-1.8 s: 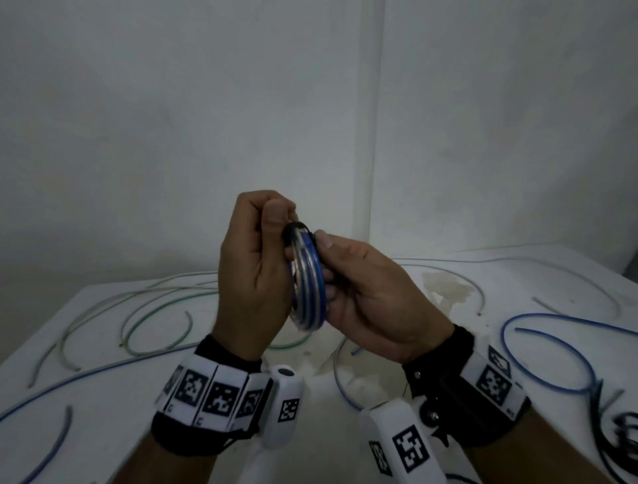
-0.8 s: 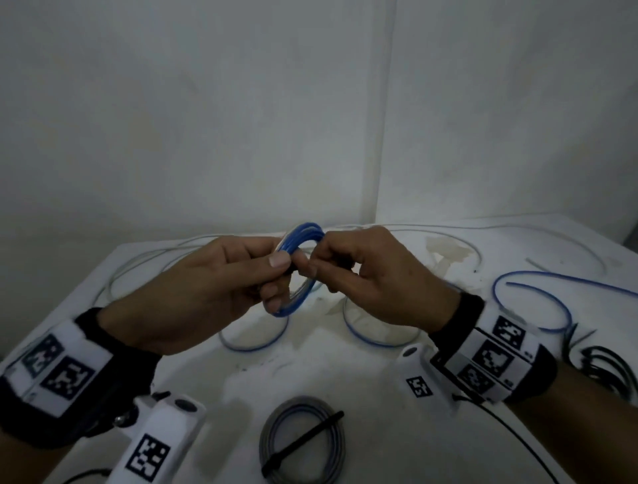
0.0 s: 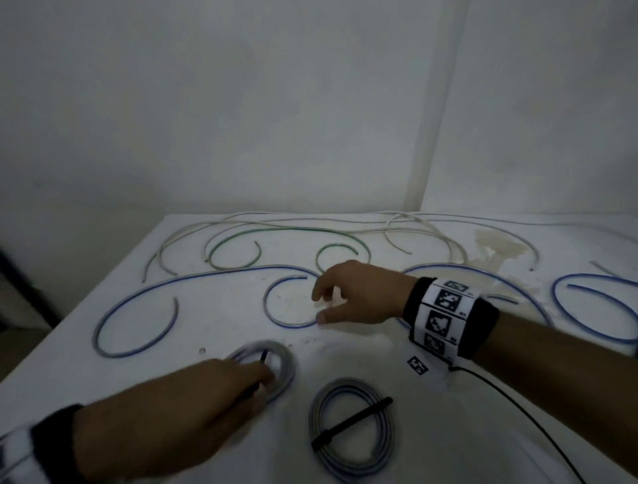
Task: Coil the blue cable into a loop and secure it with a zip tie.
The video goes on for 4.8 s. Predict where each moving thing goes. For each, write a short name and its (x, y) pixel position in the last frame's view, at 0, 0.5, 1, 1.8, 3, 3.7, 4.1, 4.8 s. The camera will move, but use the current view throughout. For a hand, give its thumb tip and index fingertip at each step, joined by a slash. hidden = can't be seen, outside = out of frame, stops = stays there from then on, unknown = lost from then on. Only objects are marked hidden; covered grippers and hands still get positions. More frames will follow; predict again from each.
blue cable: (204, 274) (256, 264) (344, 247) (384, 226) (375, 165) (380, 155) (389, 139) (385, 144)
left hand: (274, 402)/(272, 394) (280, 290)/(267, 310) (292, 158)/(310, 165) (367, 175)/(386, 198) (344, 148)/(354, 172) (354, 157)/(369, 152) (362, 153)/(377, 150) (356, 149)/(374, 149)
right hand: (315, 317)/(313, 298) (315, 265)/(324, 270) (379, 265)/(371, 262) (419, 179)/(409, 180) (419, 143)/(405, 149) (412, 135)/(390, 155) (421, 121)/(386, 148) (414, 127)/(385, 152)

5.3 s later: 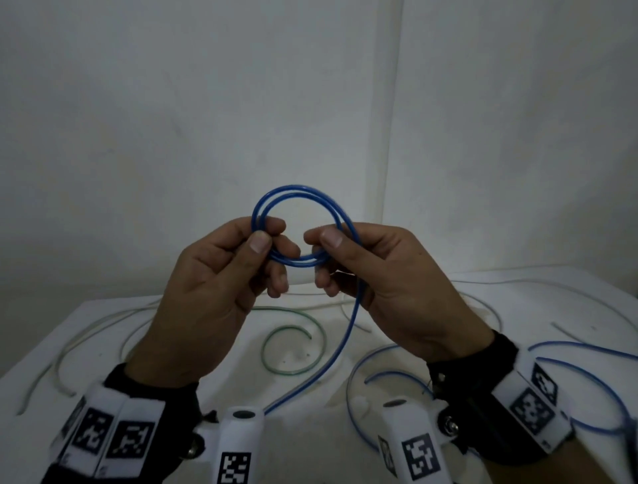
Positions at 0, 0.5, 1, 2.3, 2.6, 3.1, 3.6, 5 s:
blue cable: (302, 227) (311, 239) (305, 256) (304, 278) (307, 272) (299, 245) (299, 261) (303, 238)
left hand: (261, 241)/(287, 229) (279, 243)/(303, 249) (265, 244)/(294, 260) (285, 257)/(307, 281) (281, 252)/(304, 276) (264, 236)/(289, 256) (267, 245)/(296, 269) (266, 239)/(293, 251)
right hand: (336, 239)/(307, 241) (345, 221)/(324, 244) (341, 229)/(322, 259) (338, 251)/(329, 288) (336, 244)/(328, 281) (340, 232)/(312, 259) (333, 237)/(320, 276) (346, 220)/(320, 247)

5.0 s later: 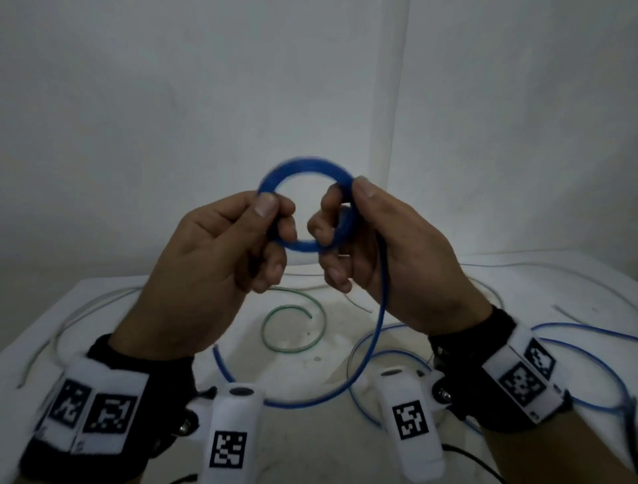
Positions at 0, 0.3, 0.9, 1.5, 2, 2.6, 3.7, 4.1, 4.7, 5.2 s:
blue cable: (306, 205) (306, 205) (305, 215) (310, 224) (307, 241) (309, 233) (310, 196) (308, 198) (305, 199) (300, 190)
left hand: (267, 205)/(296, 218) (267, 208)/(298, 214) (270, 210)/(295, 224) (279, 217)/(300, 232) (282, 211)/(303, 240) (278, 215)/(304, 236) (268, 206)/(293, 208) (264, 203)/(291, 208) (259, 196)/(288, 214) (257, 195)/(286, 209)
right hand: (352, 186)/(324, 216) (353, 189)/(321, 220) (346, 200)/(326, 232) (350, 201)/(328, 234) (345, 210)/(332, 250) (345, 202)/(331, 242) (364, 179)/(328, 212) (360, 180)/(327, 216) (355, 188)/(318, 210) (348, 189)/(312, 213)

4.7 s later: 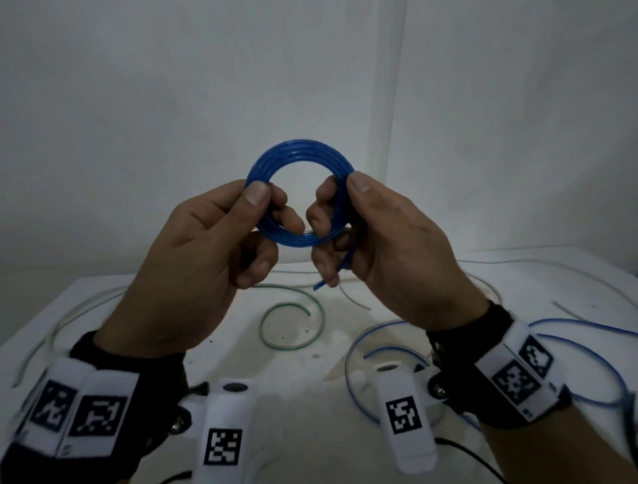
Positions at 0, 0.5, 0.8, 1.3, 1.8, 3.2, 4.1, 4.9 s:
blue cable: (301, 193) (297, 184) (299, 181) (295, 181) (330, 215) (577, 428) (570, 410) (339, 285)
black zip tie: hidden hidden hidden hidden hidden outside outside (346, 262)
left hand: (254, 190)/(284, 208) (253, 189)/(282, 203) (255, 187)/(285, 204) (242, 177)/(274, 190) (276, 178)/(320, 197) (557, 358)/(584, 364) (548, 340)/(583, 345) (317, 233)/(341, 244)
right hand: (353, 181)/(315, 205) (346, 183)/(308, 207) (344, 186)/(309, 205) (350, 180)/(311, 205) (374, 197)/(360, 240) outside outside (360, 240)/(344, 244)

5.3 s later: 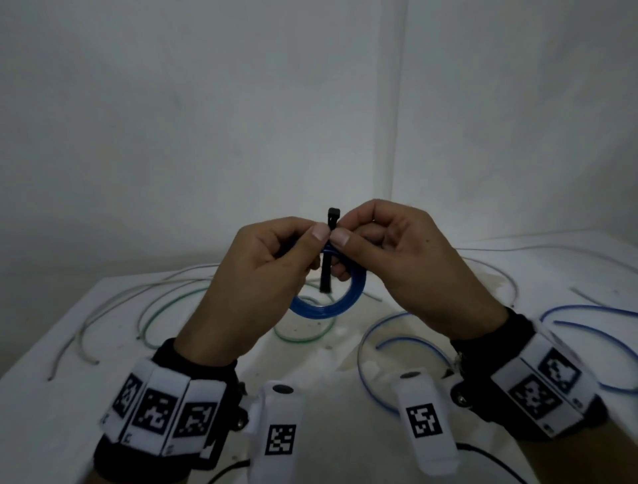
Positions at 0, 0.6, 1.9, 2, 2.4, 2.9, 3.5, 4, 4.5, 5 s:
blue cable: (327, 279) (315, 260) (312, 259) (311, 259) (319, 268) (375, 292) (308, 289) (319, 242) (299, 304) (267, 432)
black zip tie: (329, 250) (312, 241) (327, 225) (326, 225) (335, 230) (375, 239) (306, 241) (305, 230) (299, 287) (280, 358)
left hand: (322, 226)/(339, 238) (303, 213)/(320, 219) (319, 226)/(325, 208) (315, 224)/(321, 208) (325, 237)/(336, 223) (361, 250)/(380, 253) (297, 220)/(296, 240) (280, 188)/(321, 225) (285, 293)/(308, 293) (245, 387)/(268, 401)
right hand: (340, 235)/(338, 235) (327, 249)/(324, 217) (342, 218)/(330, 243) (342, 220)/(332, 226) (347, 223)/(339, 213) (380, 205)/(379, 225) (321, 238)/(304, 280) (335, 238)/(311, 243) (317, 292)/(318, 311) (308, 348)/(311, 355)

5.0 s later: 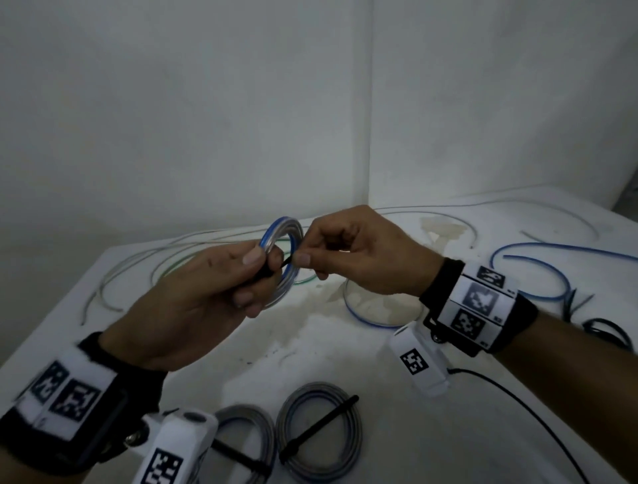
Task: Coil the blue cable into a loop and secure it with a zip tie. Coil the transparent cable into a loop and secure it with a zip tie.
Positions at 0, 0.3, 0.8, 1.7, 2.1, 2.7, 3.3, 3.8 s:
blue cable: (278, 261) (250, 279) (215, 337) hidden hidden (191, 378) hidden hidden
black zip tie: (280, 265) (261, 276) (232, 333) hidden hidden hidden hidden hidden
loose transparent blue-striped cable: (374, 311) (374, 311) (386, 292) (383, 225) (387, 209) (312, 198) (306, 189) (298, 191)
left hand: (261, 254)/(275, 274) (242, 265)/(253, 283) (213, 294)/(233, 321) (361, 240)/(373, 290) (349, 182)/(366, 181) (301, 179)/(322, 181) (291, 174)/(308, 154) (280, 180)/(296, 166)
right hand: (300, 258)/(303, 262) (281, 269)/(290, 273) (383, 287)/(395, 281) (396, 195)/(396, 195) (421, 191)/(409, 191) (325, 156)/(326, 133) (333, 153)/(315, 163) (315, 167)/(300, 186)

